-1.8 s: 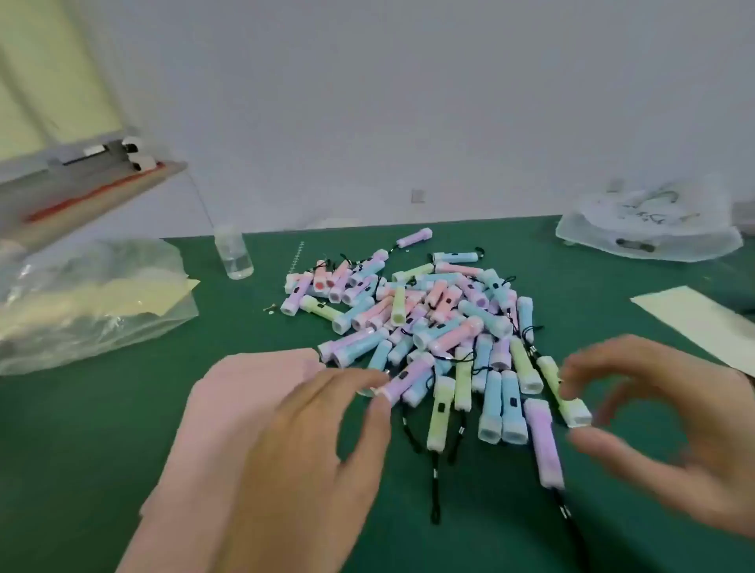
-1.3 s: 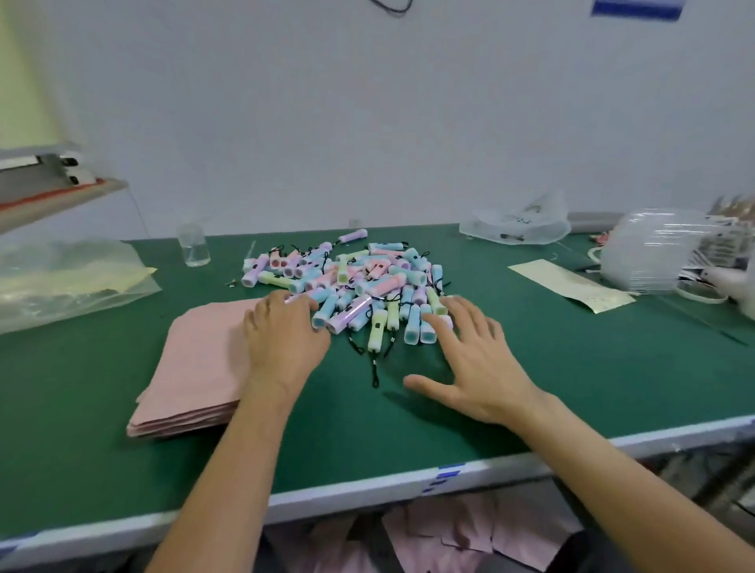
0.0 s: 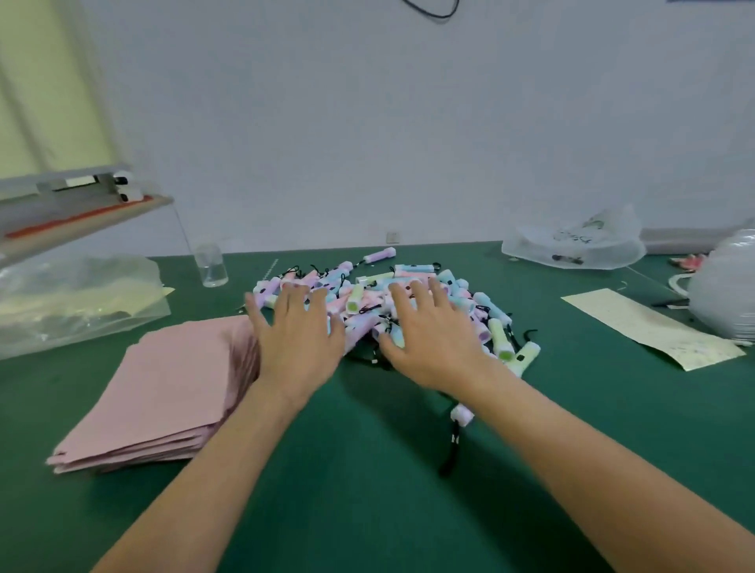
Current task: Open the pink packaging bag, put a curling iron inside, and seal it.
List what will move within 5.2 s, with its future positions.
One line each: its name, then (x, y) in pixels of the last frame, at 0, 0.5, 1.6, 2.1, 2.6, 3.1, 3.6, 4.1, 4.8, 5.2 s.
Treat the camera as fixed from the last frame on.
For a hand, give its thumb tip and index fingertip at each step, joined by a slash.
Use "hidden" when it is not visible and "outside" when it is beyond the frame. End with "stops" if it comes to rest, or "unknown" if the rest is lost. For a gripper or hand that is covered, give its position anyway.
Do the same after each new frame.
pink zip packaging bag: (159, 388) (159, 388) (118, 406) (315, 232) (347, 306) (391, 302) (413, 294) (394, 297) (405, 273) (387, 280)
purple mini curling iron with black strap: (465, 411) (454, 387) (407, 369) stops
pile of pastel mini curling irons: (375, 305) (390, 317) (338, 312) stops
left hand: (333, 317)/(323, 292) (400, 333)/(402, 298) (230, 380)/(216, 329) (296, 221)/(272, 171) (320, 302)/(303, 282) (376, 313)/(382, 302) (408, 326)/(414, 312) (344, 298)/(358, 309) (378, 308)/(383, 325) (363, 318)/(364, 287)
right hand: (380, 330)/(394, 283) (442, 402)/(457, 325) (433, 321)/(461, 289) (434, 332)/(457, 282) (368, 332)/(372, 329) (393, 312)/(400, 340) (409, 304)/(423, 334) (417, 311)/(433, 336) (413, 326)/(406, 315) (427, 310)/(429, 292)

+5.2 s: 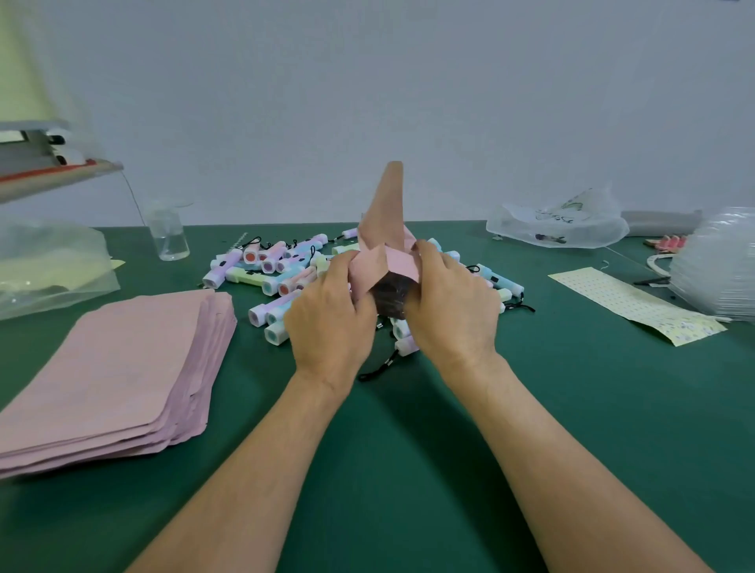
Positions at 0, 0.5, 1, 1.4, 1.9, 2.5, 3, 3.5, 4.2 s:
pink zip packaging bag: (385, 242) (372, 259) (380, 300) (383, 277) (394, 281) (359, 330) (330, 243) (309, 262) (289, 268)
left hand: (350, 290)/(351, 256) (347, 299)/(360, 258) (328, 230)/(340, 236) (300, 239)/(312, 249) (340, 274)/(329, 263) (434, 383)/(448, 274) (375, 229)/(317, 148) (268, 203)/(270, 221) (227, 220)/(250, 230)
right hand: (421, 281)/(423, 263) (423, 283)/(408, 276) (413, 310)/(428, 323) (433, 298)/(427, 298) (450, 299)/(446, 303) (411, 310)/(422, 324) (439, 245)/(414, 240) (372, 312)/(366, 277) (380, 305)/(382, 302)

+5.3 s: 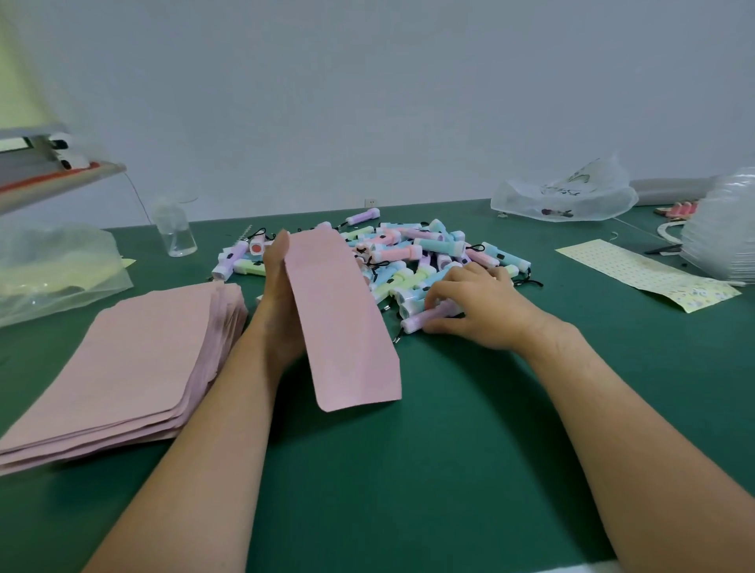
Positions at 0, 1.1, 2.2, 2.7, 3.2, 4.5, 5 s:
pink zip packaging bag: (340, 321) (402, 372) (402, 372) (402, 372) (402, 372) (409, 390) (408, 273)
purple mini curling iron with black strap: (429, 315) (399, 273) (408, 244) (408, 245) (417, 257) (437, 248) (492, 217)
left hand: (297, 234)/(338, 255) (377, 257)/(382, 244) (381, 250)/(388, 248) (391, 257)/(391, 244) (414, 284)/(413, 248) (385, 287)/(383, 314) (336, 241)/(349, 255)
right hand: (420, 322)/(430, 310) (404, 287)/(388, 293) (413, 250)/(398, 248) (409, 253)/(397, 243) (407, 268)/(427, 258) (440, 248)/(429, 255) (463, 228)/(455, 233)

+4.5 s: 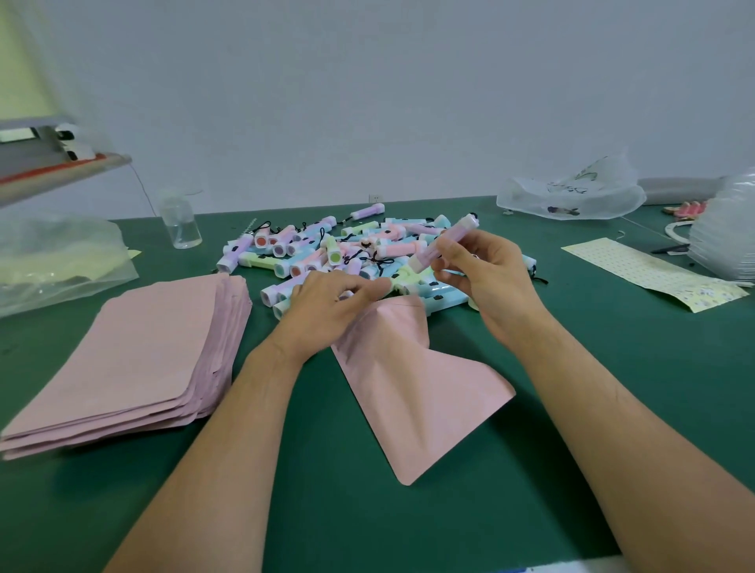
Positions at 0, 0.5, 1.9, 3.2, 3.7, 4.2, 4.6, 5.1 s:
pink zip packaging bag: (413, 384) (414, 267) (416, 260) (371, 222) (420, 204) (438, 238) (430, 245) (387, 266)
purple mini curling iron with black strap: (444, 242) (500, 211) (500, 224) (399, 242) (416, 240) hidden hidden hidden
left hand: (390, 282)/(388, 308) (342, 235)/(354, 249) (342, 243)/(360, 227) (365, 257)/(379, 221) (389, 261)/(425, 202) (437, 279)/(429, 223) (427, 249)/(447, 224) (445, 256)/(474, 233)
right hand: (446, 243)/(434, 250) (470, 223)/(461, 228) (505, 222)/(482, 224) (406, 243)/(403, 222) (420, 248)/(423, 250) (468, 255)/(448, 242) (448, 256)/(428, 261) (435, 273)/(413, 268)

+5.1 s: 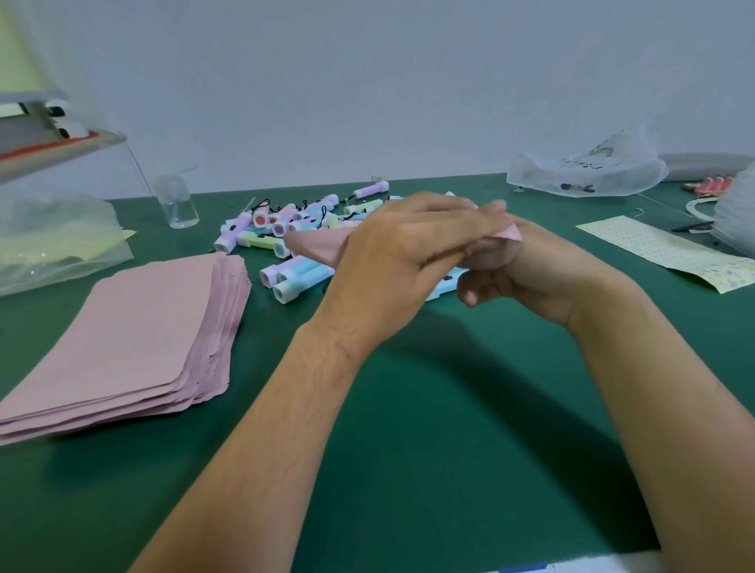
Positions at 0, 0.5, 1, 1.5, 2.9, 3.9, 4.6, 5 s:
pink zip packaging bag: (395, 240) (394, 247) (408, 297) (423, 332) (410, 367) (412, 349) (392, 349) (392, 336)
yellow sticker sheet: (669, 252) (669, 252) (669, 252) (669, 252) (669, 252) (669, 252) (669, 252) (686, 251)
left hand: (458, 229)/(491, 204) (345, 164)/(365, 183) (361, 217)/(374, 225) (376, 250)/(370, 243) (403, 280)/(400, 247) (382, 256)/(391, 278) (397, 271)/(383, 245) (382, 258)/(356, 233)
right hand: (446, 249)/(422, 244) (476, 179)/(461, 193) (452, 233)/(458, 255) (445, 248)/(454, 272) (406, 289)/(412, 250) (430, 268)/(439, 276) (427, 269)/(446, 292) (618, 252)/(634, 229)

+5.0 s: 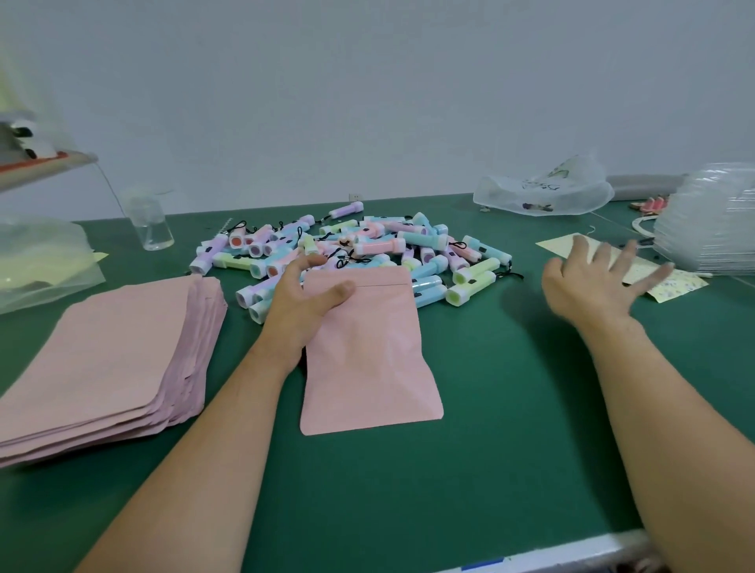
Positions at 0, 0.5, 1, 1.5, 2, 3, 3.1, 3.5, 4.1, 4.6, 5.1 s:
pink zip packaging bag: (366, 352) (367, 352) (367, 355) (370, 356) (377, 336) (384, 354) (384, 354) (389, 356) (388, 359) (385, 343) (383, 346)
yellow sticker sheet: (625, 266) (551, 262) (545, 263) (548, 256) (545, 267) stops
left hand: (354, 278)/(329, 255) (354, 279)/(330, 267) (361, 284)/(340, 271) (360, 285)/(340, 271) (361, 283)/(337, 256) (356, 277)/(367, 277) (354, 275)/(364, 277) (355, 274)/(365, 280) (352, 278)/(370, 278) (357, 286)/(353, 270) (358, 288)/(354, 273)
right hand: (569, 267)/(583, 246) (521, 255)/(532, 227) (554, 278)/(540, 274) (521, 277)/(524, 288) (411, 252)/(402, 268) (355, 261)/(353, 270) (362, 255)/(358, 269) (363, 274)/(359, 277) (364, 279)/(364, 282) (394, 297)/(399, 308) (384, 319)/(399, 323)

